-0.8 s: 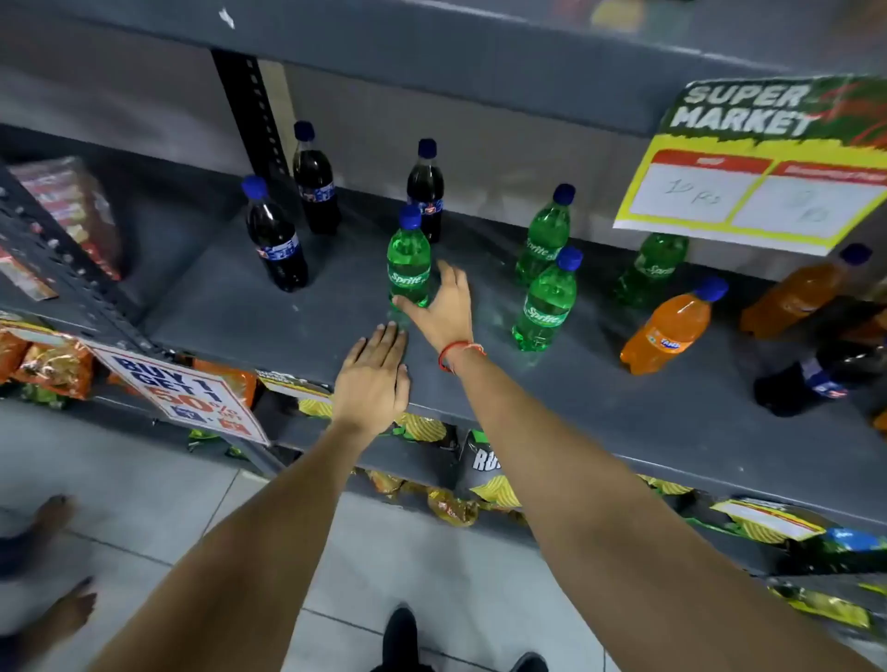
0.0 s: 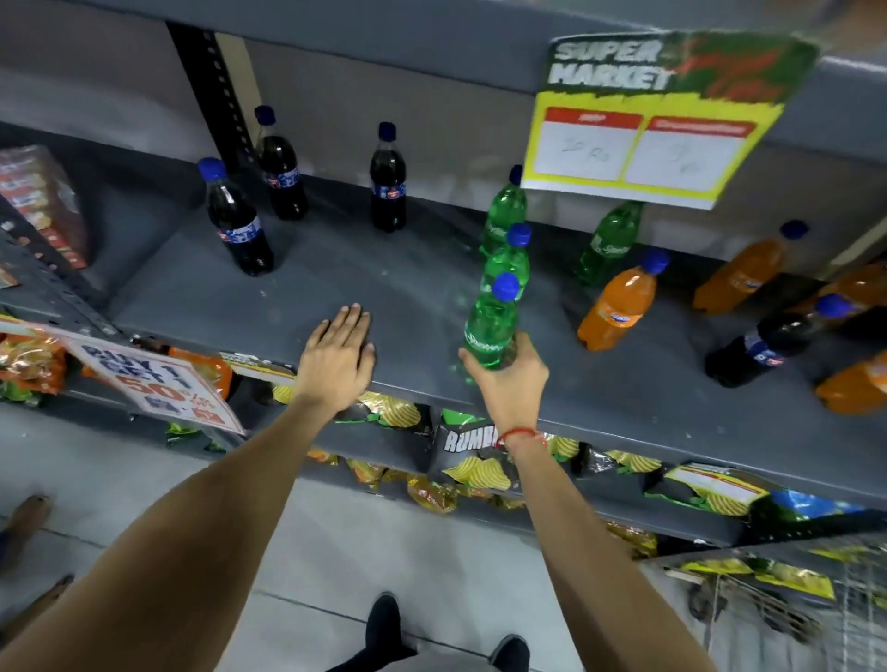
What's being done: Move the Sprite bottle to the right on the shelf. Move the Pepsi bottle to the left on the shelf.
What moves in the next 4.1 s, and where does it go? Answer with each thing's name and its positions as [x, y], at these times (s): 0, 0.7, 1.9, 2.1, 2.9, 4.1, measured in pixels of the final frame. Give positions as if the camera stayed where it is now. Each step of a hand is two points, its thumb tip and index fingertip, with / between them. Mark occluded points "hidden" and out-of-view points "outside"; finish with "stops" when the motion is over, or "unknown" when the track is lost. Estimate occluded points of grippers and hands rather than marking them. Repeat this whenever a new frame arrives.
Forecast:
green Sprite bottle: [491, 323] [610, 332] [601, 334] stops
dark Pepsi bottle: [766, 345] [766, 345] [732, 385] [652, 396] [382, 250] [361, 243]
left hand: [368, 344]/[360, 324] [563, 406]/[537, 368] [582, 435]/[544, 362] [562, 427]/[533, 360] [370, 362]/[342, 302] [368, 364]/[342, 305]
right hand: [462, 351]/[489, 336] [577, 364]/[607, 346] [678, 388]/[707, 393] [602, 402]/[630, 401] [351, 276]/[391, 269] [357, 289]/[378, 268]

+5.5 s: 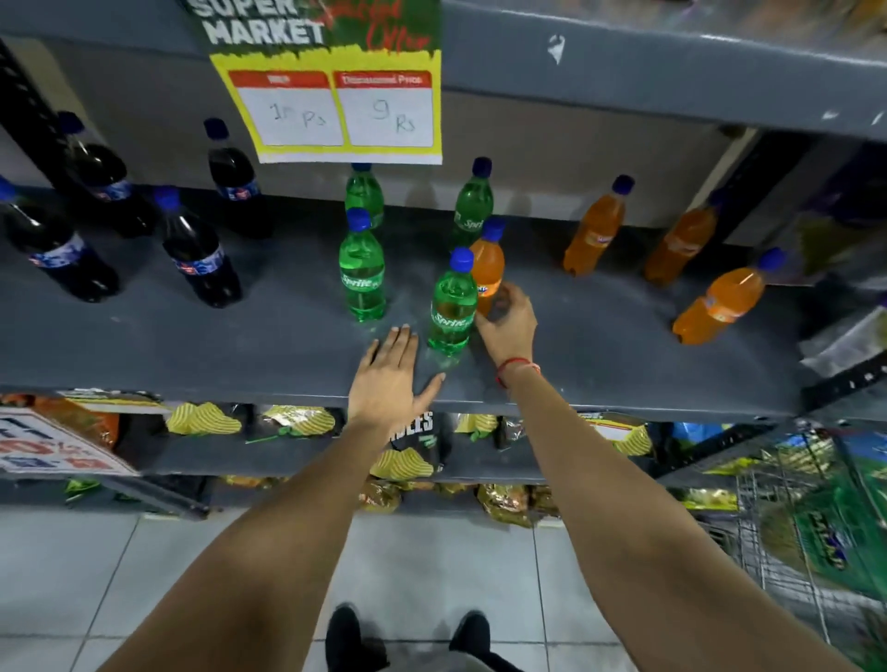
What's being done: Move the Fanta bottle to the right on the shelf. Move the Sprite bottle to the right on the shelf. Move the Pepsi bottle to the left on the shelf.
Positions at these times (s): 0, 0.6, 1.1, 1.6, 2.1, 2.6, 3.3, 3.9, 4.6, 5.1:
green Sprite bottle: [453, 305] [453, 305] [453, 305] [453, 305] [453, 305] [453, 305] [483, 274] [481, 281] stops
orange Fanta bottle: [486, 266] [566, 281] [616, 293] [620, 290] stops
left hand: [439, 372]/[406, 341] [441, 367]/[404, 347] [443, 368]/[404, 346] [443, 367]/[404, 345] [445, 365]/[406, 345] [444, 364]/[406, 342] [451, 384]/[409, 336] [451, 382]/[408, 338] [452, 384]/[412, 331] [333, 379]/[306, 346]
right hand: [470, 311]/[490, 292] [539, 316]/[560, 305] [582, 321]/[613, 303] [591, 320]/[618, 308] [590, 316]/[617, 312] [481, 330]/[512, 313] [460, 307]/[486, 300] [458, 322]/[485, 310] [458, 321]/[483, 311] [416, 325]/[430, 319]

